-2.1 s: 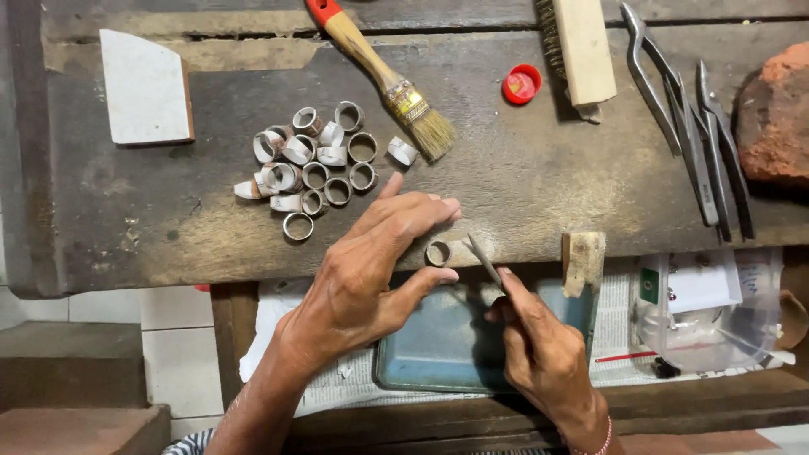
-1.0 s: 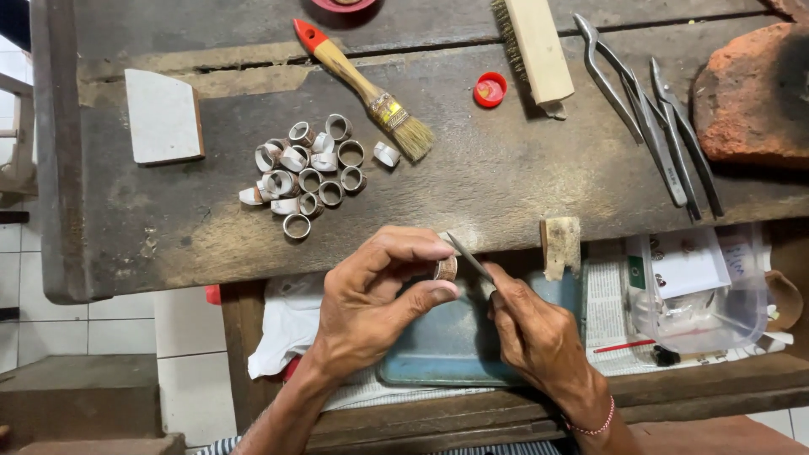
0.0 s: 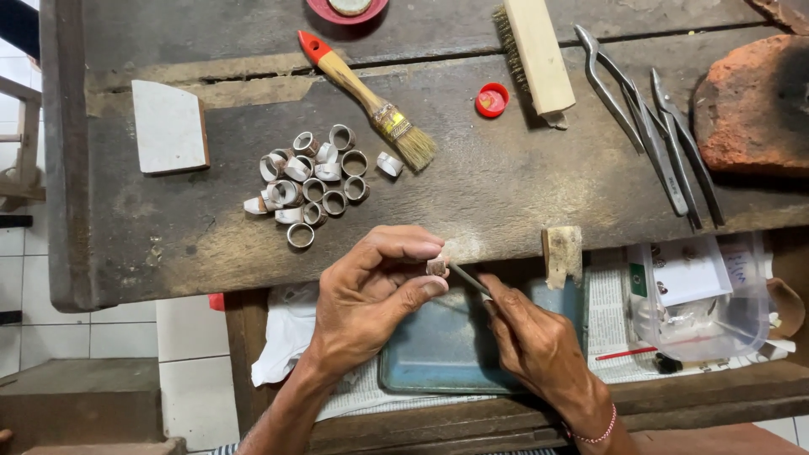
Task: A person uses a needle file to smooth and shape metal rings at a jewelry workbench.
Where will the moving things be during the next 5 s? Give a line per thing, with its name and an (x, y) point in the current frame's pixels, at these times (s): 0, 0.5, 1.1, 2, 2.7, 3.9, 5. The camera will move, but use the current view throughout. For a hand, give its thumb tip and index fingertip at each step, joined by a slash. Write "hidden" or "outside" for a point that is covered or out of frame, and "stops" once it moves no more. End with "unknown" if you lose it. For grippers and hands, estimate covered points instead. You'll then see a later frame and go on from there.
patterned metal ring: (437, 267) (436, 265) (436, 264) (437, 260) hidden (409, 248) (409, 246)
needle file: (477, 283) (476, 283) (476, 282) (476, 284) (492, 279) (440, 260) (433, 254)
left hand: (441, 287)/(433, 252) (439, 286)/(431, 251) (440, 285)/(432, 251) (441, 287)/(433, 246) (428, 257)/(428, 240) (423, 267)/(417, 196) (418, 266)/(418, 208)
right hand: (493, 309)/(486, 275) (496, 307)/(486, 274) (496, 307)/(485, 275) (493, 305)/(483, 275) (513, 322)/(513, 286) (503, 294)/(459, 268) (494, 279)/(450, 257)

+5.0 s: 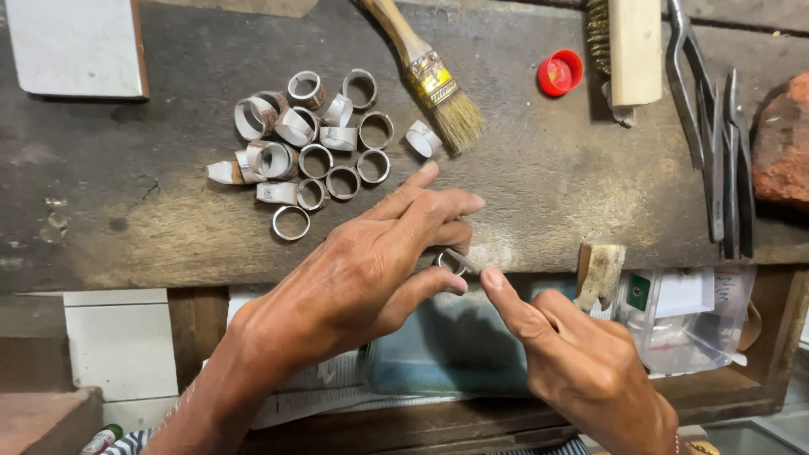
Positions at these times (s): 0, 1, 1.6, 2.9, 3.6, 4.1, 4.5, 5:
needle file: (466, 264) (458, 260) (466, 257) (461, 259) (489, 280) stops
left hand: (458, 287)/(473, 214) (459, 281)/(471, 219) (465, 280)/(470, 217) (468, 279)/(477, 222) (474, 279)/(479, 218) (479, 276)/(480, 222) stops
right hand: (536, 303)/(494, 276) (521, 295)/(477, 267) (531, 288)/(491, 262) (520, 296)/(483, 266) (575, 318)/(526, 296) (566, 326)/(519, 302) (580, 325)/(523, 301) (564, 329)/(522, 301)

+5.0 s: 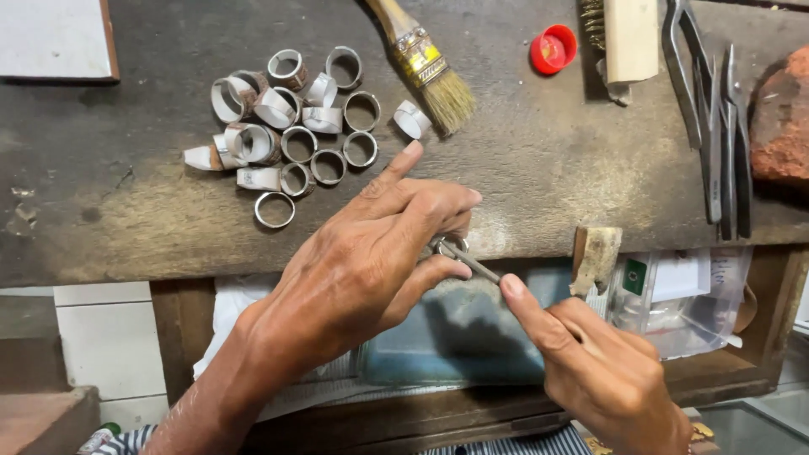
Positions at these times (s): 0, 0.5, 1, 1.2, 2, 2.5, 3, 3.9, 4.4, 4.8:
needle file: (477, 265) (475, 263) (472, 255) (465, 238) (460, 231) (465, 239) (462, 233) (478, 252) (480, 262) (478, 248)
right hand: (556, 311)/(512, 284) (548, 302)/(511, 274) (548, 291)/(502, 264) (549, 269)/(495, 242) (520, 269)/(481, 238) (537, 275)/(489, 246) (533, 269)/(485, 243) (561, 296)/(516, 271) (573, 304)/(519, 280) (568, 290)/(513, 265)

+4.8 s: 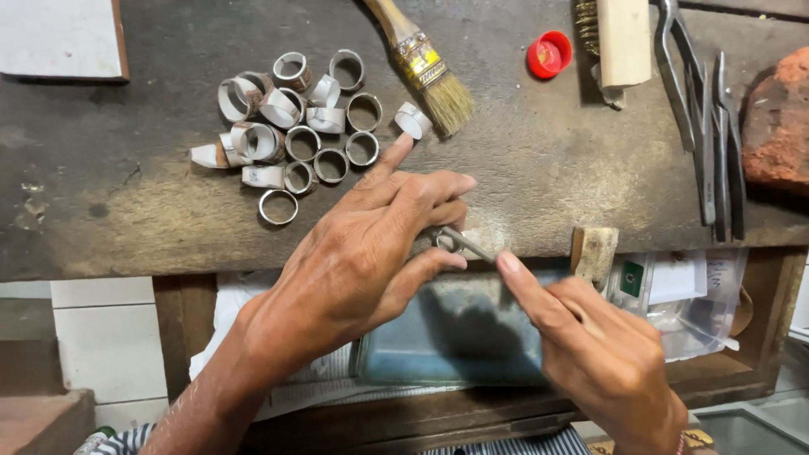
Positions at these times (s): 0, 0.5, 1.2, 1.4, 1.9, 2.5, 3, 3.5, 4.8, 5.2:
patterned metal ring: (447, 240) (448, 241) (450, 245) (448, 245) (450, 245) (449, 247) (450, 244) (450, 246) (456, 251) (541, 346)
needle file: (474, 248) (476, 261) (458, 234) (466, 251) hidden hidden (493, 258) (465, 242) (512, 279) (537, 307)
left hand: (469, 257)/(467, 188) (469, 261)/(464, 189) (459, 257)/(464, 191) (458, 259)/(465, 196) (456, 255)/(467, 205) (458, 265)/(471, 195) (462, 259)/(470, 194) (451, 258)/(463, 201) (471, 271)/(475, 207) (543, 370)/(543, 311)
right hand: (562, 288)/(507, 264) (560, 299)/(515, 276) (522, 272)/(478, 241) (544, 288)/(496, 263) (524, 272)/(475, 241) (517, 269)/(470, 239) (564, 306)/(530, 282) (520, 284)/(479, 250) (536, 320)/(525, 292) (529, 340)/(520, 323)

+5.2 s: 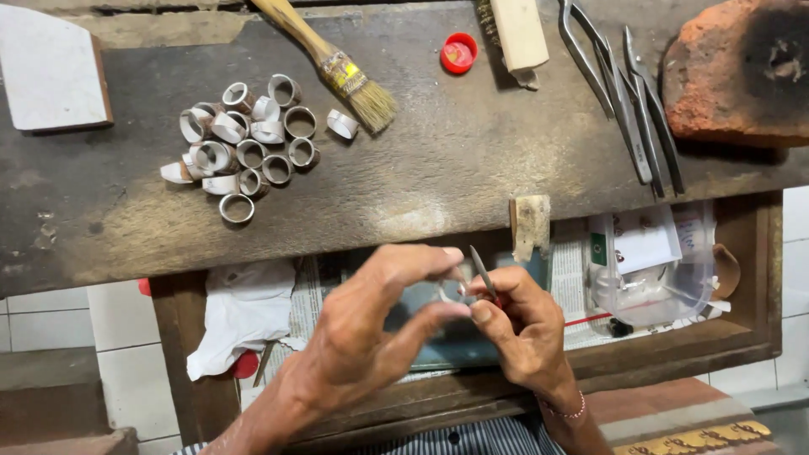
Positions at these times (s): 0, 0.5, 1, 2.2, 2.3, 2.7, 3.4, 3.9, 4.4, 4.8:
patterned metal ring: (453, 291) (474, 293) (471, 289) (478, 294) (478, 293) (478, 294) (477, 295) (476, 292) (474, 283) (475, 280)
needle file: (485, 276) (509, 281) (498, 285) (505, 275) (501, 275) (494, 274) (487, 277) (491, 277) (487, 264) (495, 269)
left hand: (461, 314)/(448, 259) (470, 318)/(462, 259) (469, 310)/(458, 254) (478, 313)/(472, 293) (482, 314)/(475, 293) (486, 310)/(476, 298) (488, 313)/(471, 304) (481, 309)/(469, 299) (472, 297)/(470, 287) (467, 287)/(474, 274)
right hand: (479, 305)/(474, 292) (492, 303)/(490, 291) (489, 300)/(484, 292) (497, 293)/(489, 278) (495, 291)/(485, 279) (493, 287)/(480, 280) (488, 288)/(476, 282) (491, 292)/(480, 279) (491, 287)/(475, 272) (488, 295)/(487, 276)

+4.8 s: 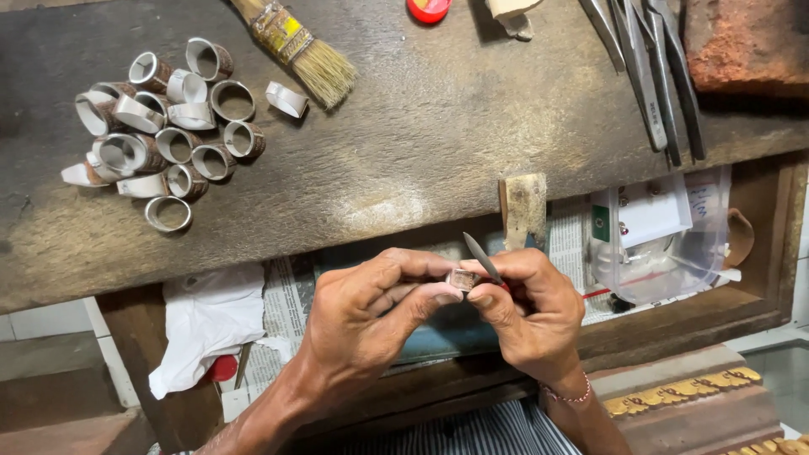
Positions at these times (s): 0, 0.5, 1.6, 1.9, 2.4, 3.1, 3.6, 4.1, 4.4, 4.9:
patterned metal ring: (461, 279) (463, 276) (459, 278) (457, 278) (427, 275) (346, 224) (330, 225) stops
needle file: (485, 262) (489, 268) (476, 267) (473, 263) (460, 256) (408, 222) (391, 244) (383, 248) (373, 237) (364, 232)
left hand: (450, 294)/(460, 276) (449, 300)/(455, 260) (453, 304)/(453, 261) (456, 305)/(453, 261) (436, 297)/(421, 256) (348, 238)/(342, 193) (356, 240)/(307, 165) (346, 239)/(300, 161) (348, 235)/(303, 159) (348, 232)/(307, 155)
right hand: (477, 293)/(477, 269) (477, 288)/(486, 284) (474, 286)/(473, 285) (475, 286)/(471, 282) (474, 284)/(458, 264) (453, 274)/(435, 239) (458, 295)/(424, 262) (471, 288)/(414, 260) (469, 275)/(402, 248) (455, 254)/(386, 233)

